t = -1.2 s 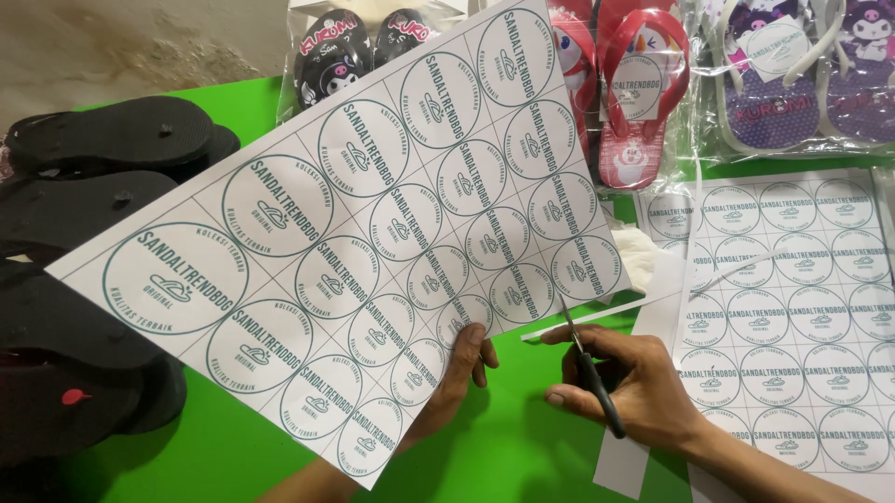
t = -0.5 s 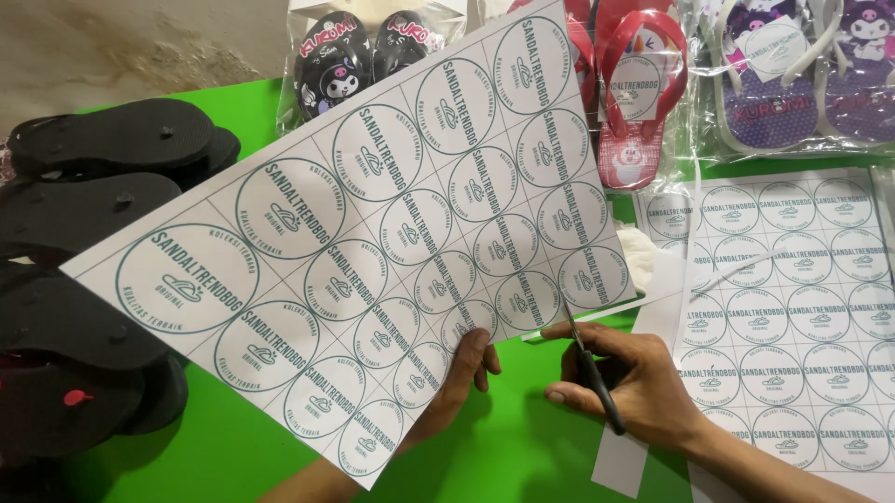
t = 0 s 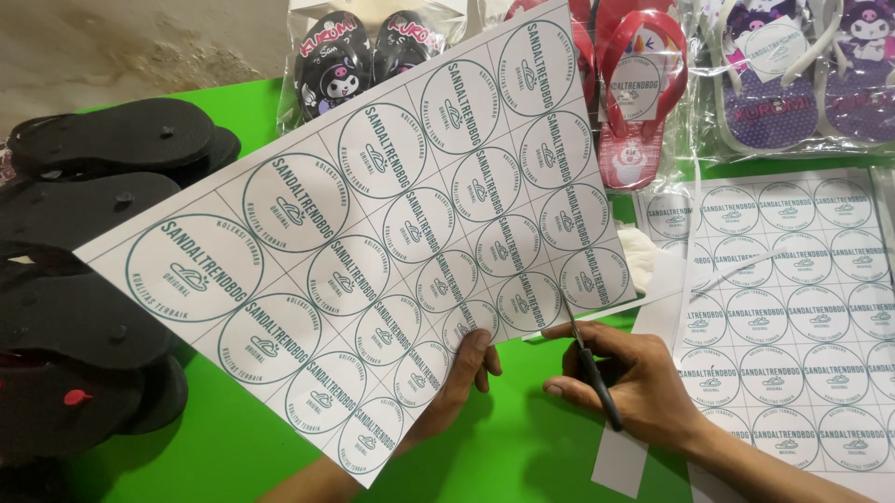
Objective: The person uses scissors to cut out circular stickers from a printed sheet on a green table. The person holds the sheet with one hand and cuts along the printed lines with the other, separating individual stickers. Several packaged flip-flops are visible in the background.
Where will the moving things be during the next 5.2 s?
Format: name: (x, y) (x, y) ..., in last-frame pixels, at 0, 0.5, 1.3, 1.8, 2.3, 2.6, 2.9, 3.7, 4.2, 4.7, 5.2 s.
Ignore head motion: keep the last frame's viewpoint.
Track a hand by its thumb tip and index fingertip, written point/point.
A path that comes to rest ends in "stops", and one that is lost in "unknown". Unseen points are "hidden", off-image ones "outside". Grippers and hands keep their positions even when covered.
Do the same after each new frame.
printed sticker sheet: (400, 243) (414, 250) (419, 249) (427, 255) (427, 255) (442, 264) (442, 264) (452, 271) (453, 272) (457, 273) (464, 281)
black-handled scissors: (586, 361) (591, 363) (590, 362) (594, 365) (594, 364) (599, 367) (599, 367) (603, 368) (603, 367) (606, 368) (611, 370)
left hand: (483, 333)/(492, 373) (490, 341)/(496, 378) (494, 342)/(499, 384) (498, 349)/(501, 389) (499, 350)/(501, 393) (505, 359)/(504, 400) (505, 358)/(504, 400) (510, 365)/(505, 407) (512, 366)/(503, 409) (514, 367)/(504, 413) (519, 375)/(508, 419)
right hand: (546, 388)/(546, 342) (548, 390)/(579, 380) (548, 387)/(588, 376) (553, 386)/(589, 360) (551, 380)/(605, 369) (556, 380)/(569, 346) (556, 378)/(570, 346) (561, 380)/(569, 331) (564, 379)/(574, 340) (563, 379)/(571, 330) (565, 375)/(577, 333)

